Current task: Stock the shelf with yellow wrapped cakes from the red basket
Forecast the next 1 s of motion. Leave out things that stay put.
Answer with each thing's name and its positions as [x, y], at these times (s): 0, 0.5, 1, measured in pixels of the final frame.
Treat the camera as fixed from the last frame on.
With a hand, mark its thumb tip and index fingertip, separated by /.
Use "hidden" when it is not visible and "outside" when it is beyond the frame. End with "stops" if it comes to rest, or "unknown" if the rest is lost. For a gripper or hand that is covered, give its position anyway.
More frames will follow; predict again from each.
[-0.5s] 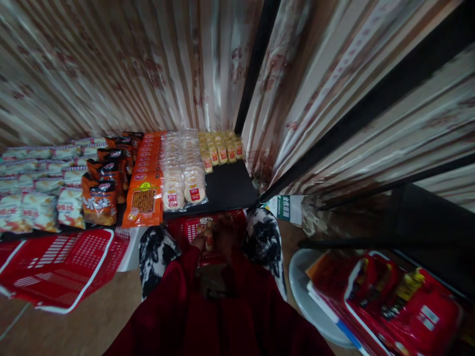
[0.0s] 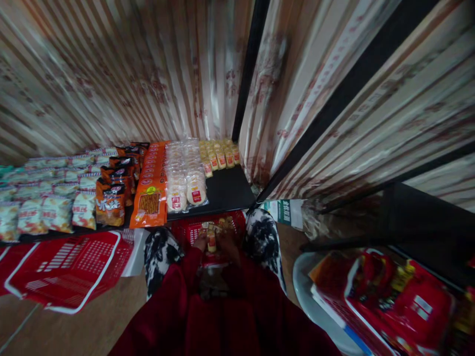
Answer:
yellow wrapped cake: [212, 240] [216, 232] [221, 217]

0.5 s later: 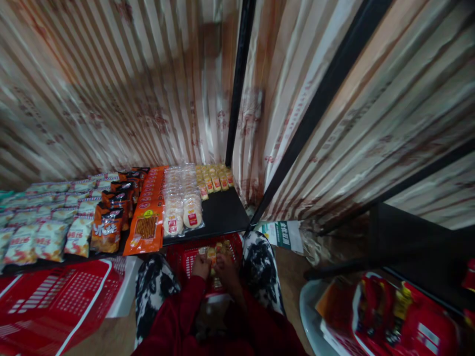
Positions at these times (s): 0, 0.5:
yellow wrapped cake: [212, 257] [216, 240]
right hand: [216, 266]/[212, 260] [222, 249]/[220, 239]

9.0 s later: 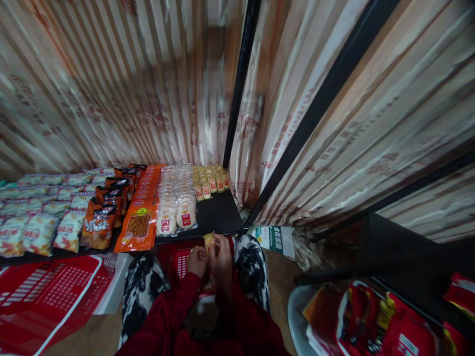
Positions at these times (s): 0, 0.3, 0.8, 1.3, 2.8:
yellow wrapped cake: [210, 242] [215, 234] [220, 218] [221, 208] [215, 189]
left hand: [208, 257]/[205, 255] [212, 246]/[209, 246] [214, 232]/[217, 229] [216, 215]/[218, 212] [216, 199]/[216, 197]
right hand: [214, 246]/[213, 237] [215, 238]/[217, 228] [220, 224]/[225, 213] [221, 214]/[222, 206] [219, 200]/[217, 192]

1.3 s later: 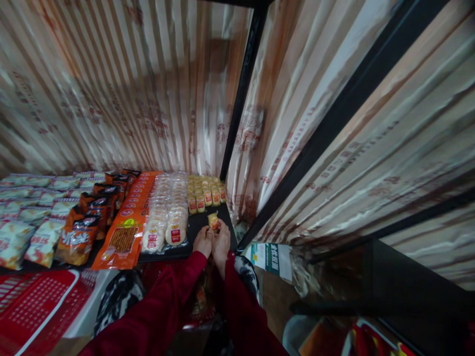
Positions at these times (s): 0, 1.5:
yellow wrapped cake: [215, 223] [210, 202]
left hand: [208, 232]/[211, 228] [210, 213]/[210, 210]
right hand: [214, 230]/[216, 222] [213, 214]/[212, 205]

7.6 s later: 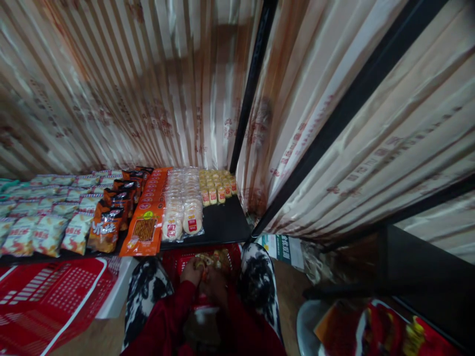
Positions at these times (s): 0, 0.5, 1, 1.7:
yellow wrapped cake: hidden [208, 260] [216, 251] [217, 235]
left hand: [199, 267]/[199, 262] [204, 260]/[203, 249] [207, 255]/[211, 251] [210, 245]/[214, 235]

